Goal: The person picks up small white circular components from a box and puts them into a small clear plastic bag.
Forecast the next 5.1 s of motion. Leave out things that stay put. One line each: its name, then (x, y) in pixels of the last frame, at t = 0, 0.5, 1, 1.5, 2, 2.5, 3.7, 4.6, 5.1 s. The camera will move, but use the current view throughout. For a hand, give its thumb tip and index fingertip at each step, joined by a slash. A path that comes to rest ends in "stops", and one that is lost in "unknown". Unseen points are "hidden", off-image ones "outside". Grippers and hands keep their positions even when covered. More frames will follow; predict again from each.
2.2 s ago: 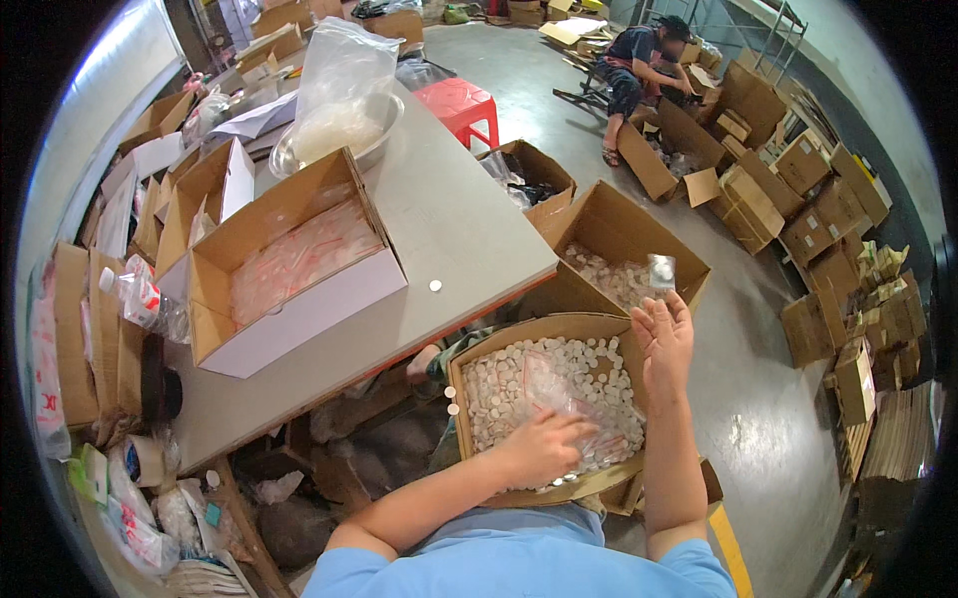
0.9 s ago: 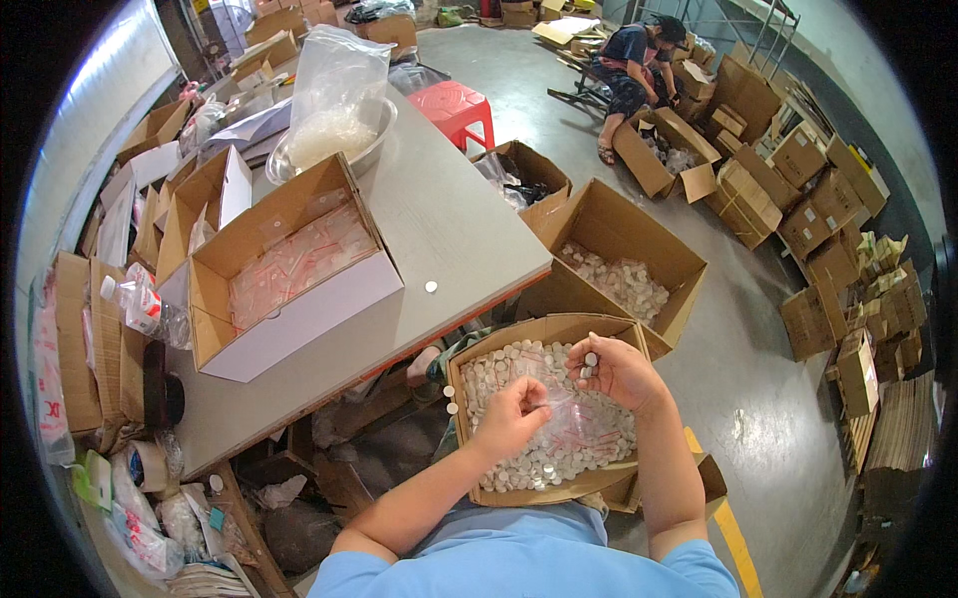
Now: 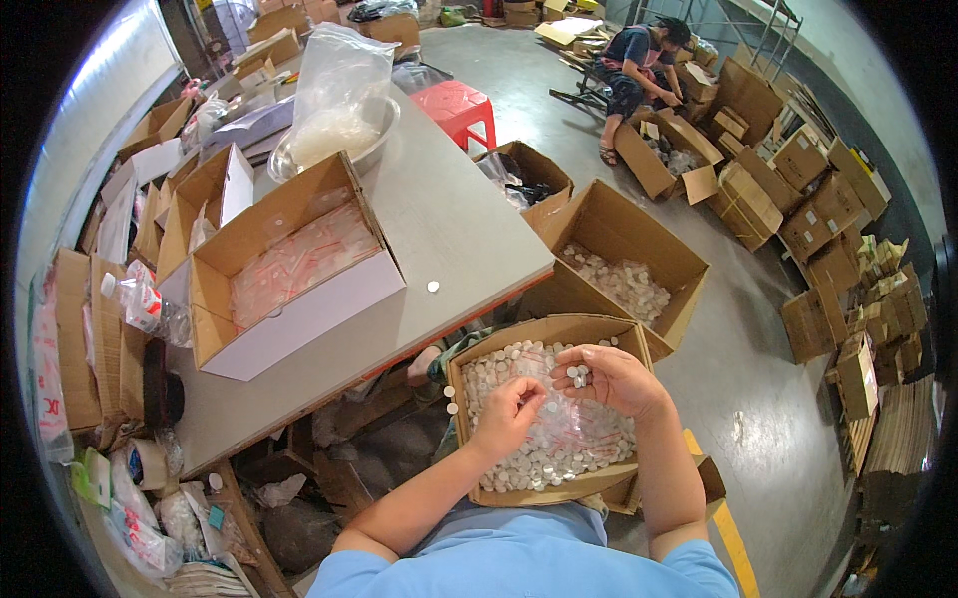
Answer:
small clear plastic bag: (548, 404) (549, 406) (550, 407) (550, 410) (538, 405) (539, 406) (540, 395) (537, 396) (646, 291)
handful of small white discs: (578, 375) (579, 373) (583, 361) (570, 373) (553, 385) hidden hidden hidden hidden
left hand: (542, 398)/(542, 390) (544, 398)/(540, 403) (545, 400)/(541, 405) (550, 407)/(548, 407) (559, 417)/(557, 403) (561, 414)/(558, 404) (535, 387)/(535, 392) (530, 382)/(526, 387) (559, 424)/(563, 403)
right hand: (587, 352)/(562, 360) (577, 370)/(566, 364) (586, 354)/(580, 348) (580, 353)/(574, 349) (561, 370)/(538, 388) (563, 392)/(544, 402) (545, 400)/(550, 390) (549, 389)/(554, 384) (633, 310)/(623, 325)

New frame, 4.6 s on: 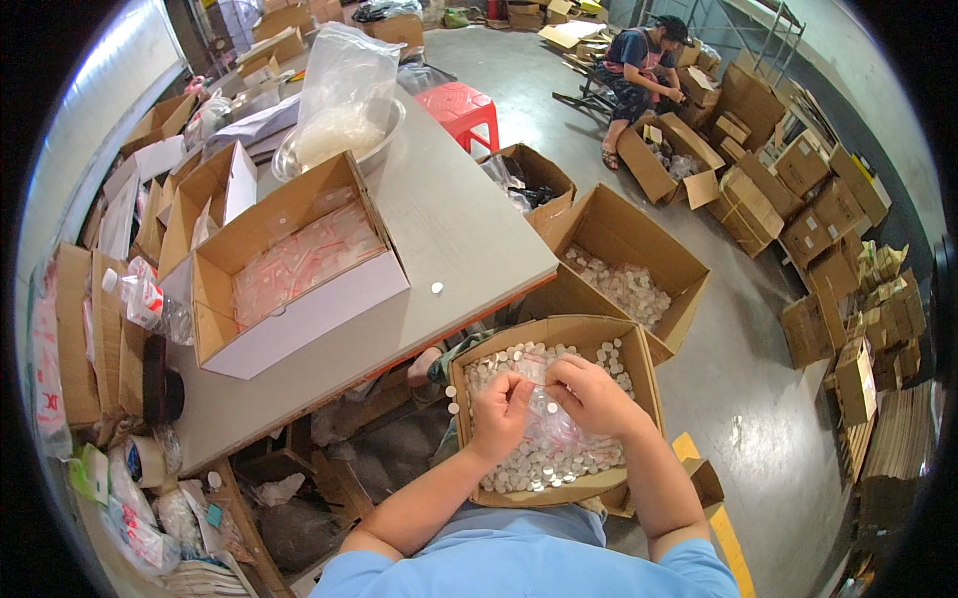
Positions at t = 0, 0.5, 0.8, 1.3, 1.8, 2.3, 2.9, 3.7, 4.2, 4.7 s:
small clear plastic bag: (539, 398) (648, 295) hidden hidden hidden hidden hidden hidden hidden hidden
handful of small white discs: hidden hidden hidden (583, 365) (575, 365) (580, 366) (587, 367) (577, 373) (563, 376) (553, 392)
left hand: (532, 383)/(528, 389) (560, 426)/(565, 405) (550, 422)/(556, 395) (548, 409)/(552, 399) (554, 407)/(553, 402) (549, 395)/(546, 392) (554, 396)/(552, 398) (553, 411)/(546, 409) (567, 414)/(557, 409) (563, 427)/(566, 392)
right hand: (551, 391)/(556, 385) (635, 314)/(625, 329) (579, 381)/(568, 360) (588, 365)/(573, 357) (581, 364)/(572, 354) (581, 368)/(576, 363) (592, 346)/(580, 354) (582, 353)/(570, 359) (577, 365)/(557, 371) (578, 398)/(535, 416)

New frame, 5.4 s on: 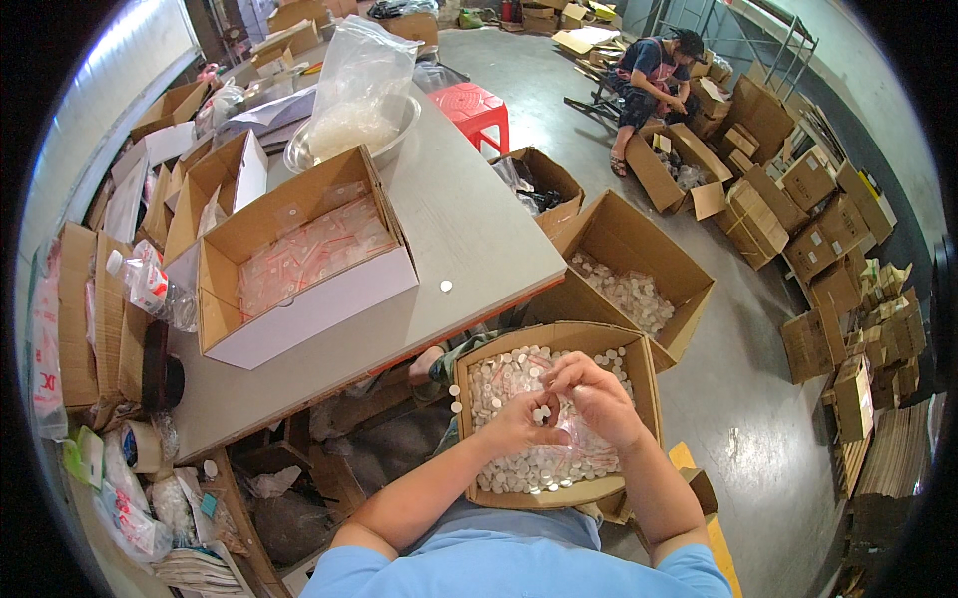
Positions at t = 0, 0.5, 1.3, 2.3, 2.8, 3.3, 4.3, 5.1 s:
handful of small white discs: (542, 414) (545, 404) (550, 387) (554, 393) (550, 397) hidden hidden hidden
left hand: (568, 441)/(562, 421) (569, 433)/(571, 408) (543, 390)/(548, 399) (547, 391)/(548, 404) (569, 418)/(567, 406) (566, 428)/(566, 421) (548, 398)/(543, 400) (556, 448)/(569, 427)
right hand: (575, 396)/(554, 390) (552, 419)/(546, 406) (564, 401)/(564, 394) (563, 391)/(554, 386) (559, 398)/(554, 388) (554, 421)/(544, 411) (560, 403)/(563, 398) (577, 391)/(568, 364)

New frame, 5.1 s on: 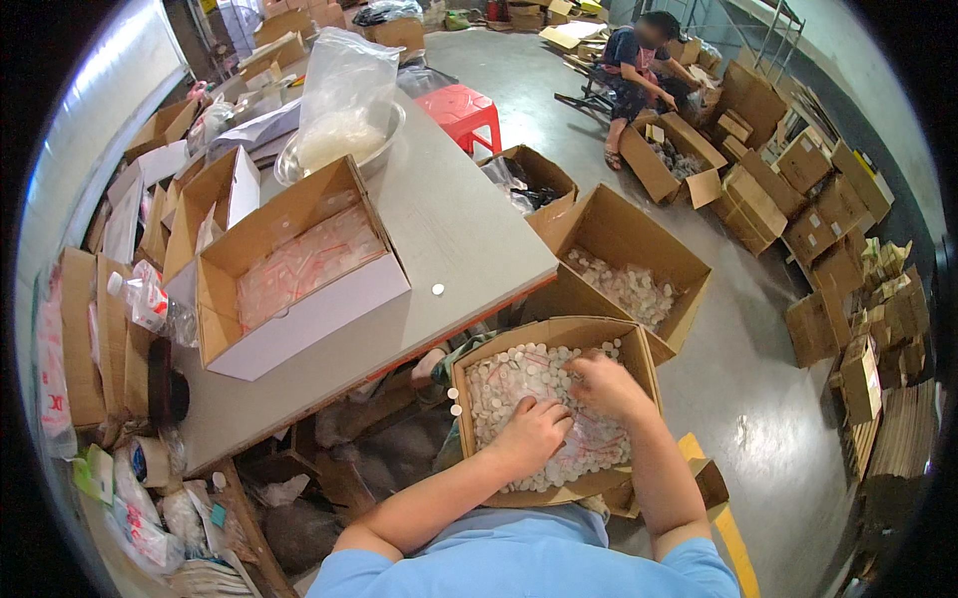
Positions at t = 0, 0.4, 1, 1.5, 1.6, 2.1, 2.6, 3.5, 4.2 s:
small clear plastic bag: hidden (563, 415) (550, 409) (542, 405) (549, 405) (562, 419) (560, 405) (554, 412) (553, 408)
left hand: (557, 445)/(570, 423) (555, 414)/(558, 408) (535, 417)/(545, 415) (541, 408)/(537, 409) (552, 407)/(541, 412) (552, 413)/(554, 409) (553, 406)/(551, 403) (551, 405)/(545, 406) (560, 416)/(552, 415)
right hand: (576, 387)/(566, 360) (581, 377)/(576, 372) (576, 378)/(572, 373) (598, 338)/(588, 356) (595, 338)/(583, 354) (590, 343)/(574, 353) (590, 345)/(568, 352) (585, 349)/(572, 357) (586, 352)/(569, 356)

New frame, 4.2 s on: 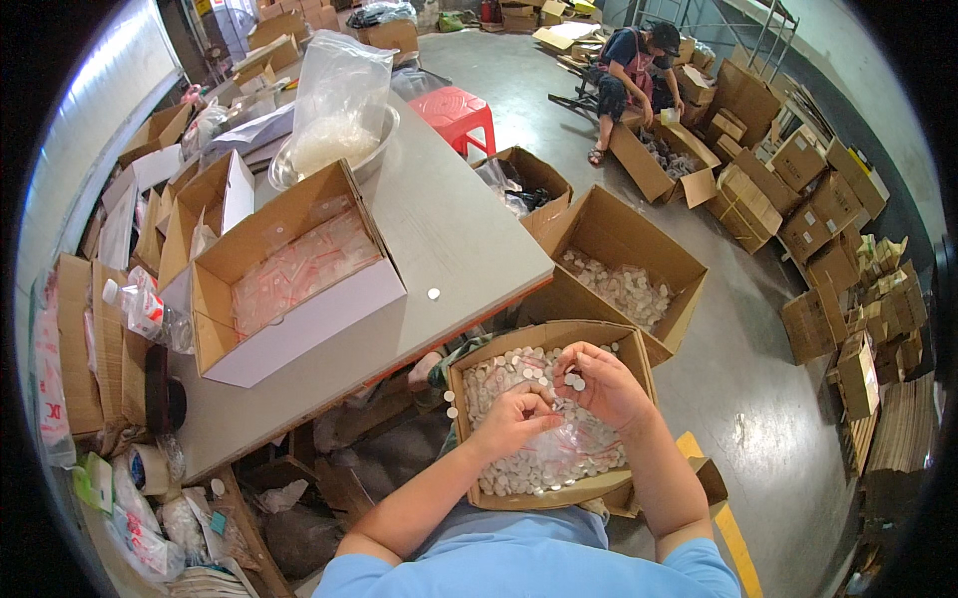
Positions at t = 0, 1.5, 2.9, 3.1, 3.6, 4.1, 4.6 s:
left hand: (558, 419)/(550, 418) (542, 396)/(539, 393) (559, 450)/(557, 439) (559, 442)/(555, 437) (560, 426)/(558, 421) (562, 424)/(566, 416) (552, 412)/(548, 413)
right hand: (583, 356)/(566, 359) (548, 402)/(554, 393) (565, 403)/(560, 378) (571, 383)/(570, 368) (582, 354)/(561, 355) (586, 360)/(569, 361) (590, 348)/(568, 364)

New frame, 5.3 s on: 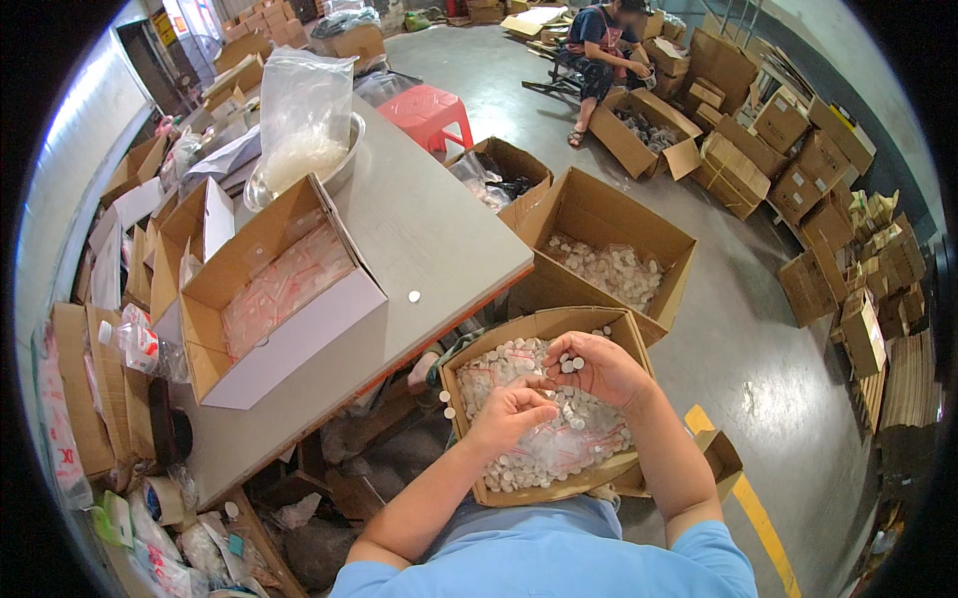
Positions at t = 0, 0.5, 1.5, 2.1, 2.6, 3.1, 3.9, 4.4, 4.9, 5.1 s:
small clear plastic bag: (548, 402) (542, 403) (536, 407) (536, 403) (530, 392) (535, 388) hidden hidden hidden hidden
left hand: (554, 411)/(551, 411) (558, 414)/(549, 411) (557, 420)/(550, 388) (546, 409)/(548, 403) (543, 391)/(538, 382) (531, 385)/(529, 386) (563, 454)/(566, 447) (562, 420)/(561, 422) (559, 412)/(563, 399) (553, 405)/(557, 405)
right hand: (577, 336)/(555, 351) (569, 351)/(551, 357) (556, 389)/(527, 406) (541, 418)/(525, 406) (543, 403)/(541, 391) (546, 389)/(549, 381) (567, 378)/(561, 356) (564, 362)/(558, 360) (573, 346)/(552, 347) (570, 355)/(553, 349)

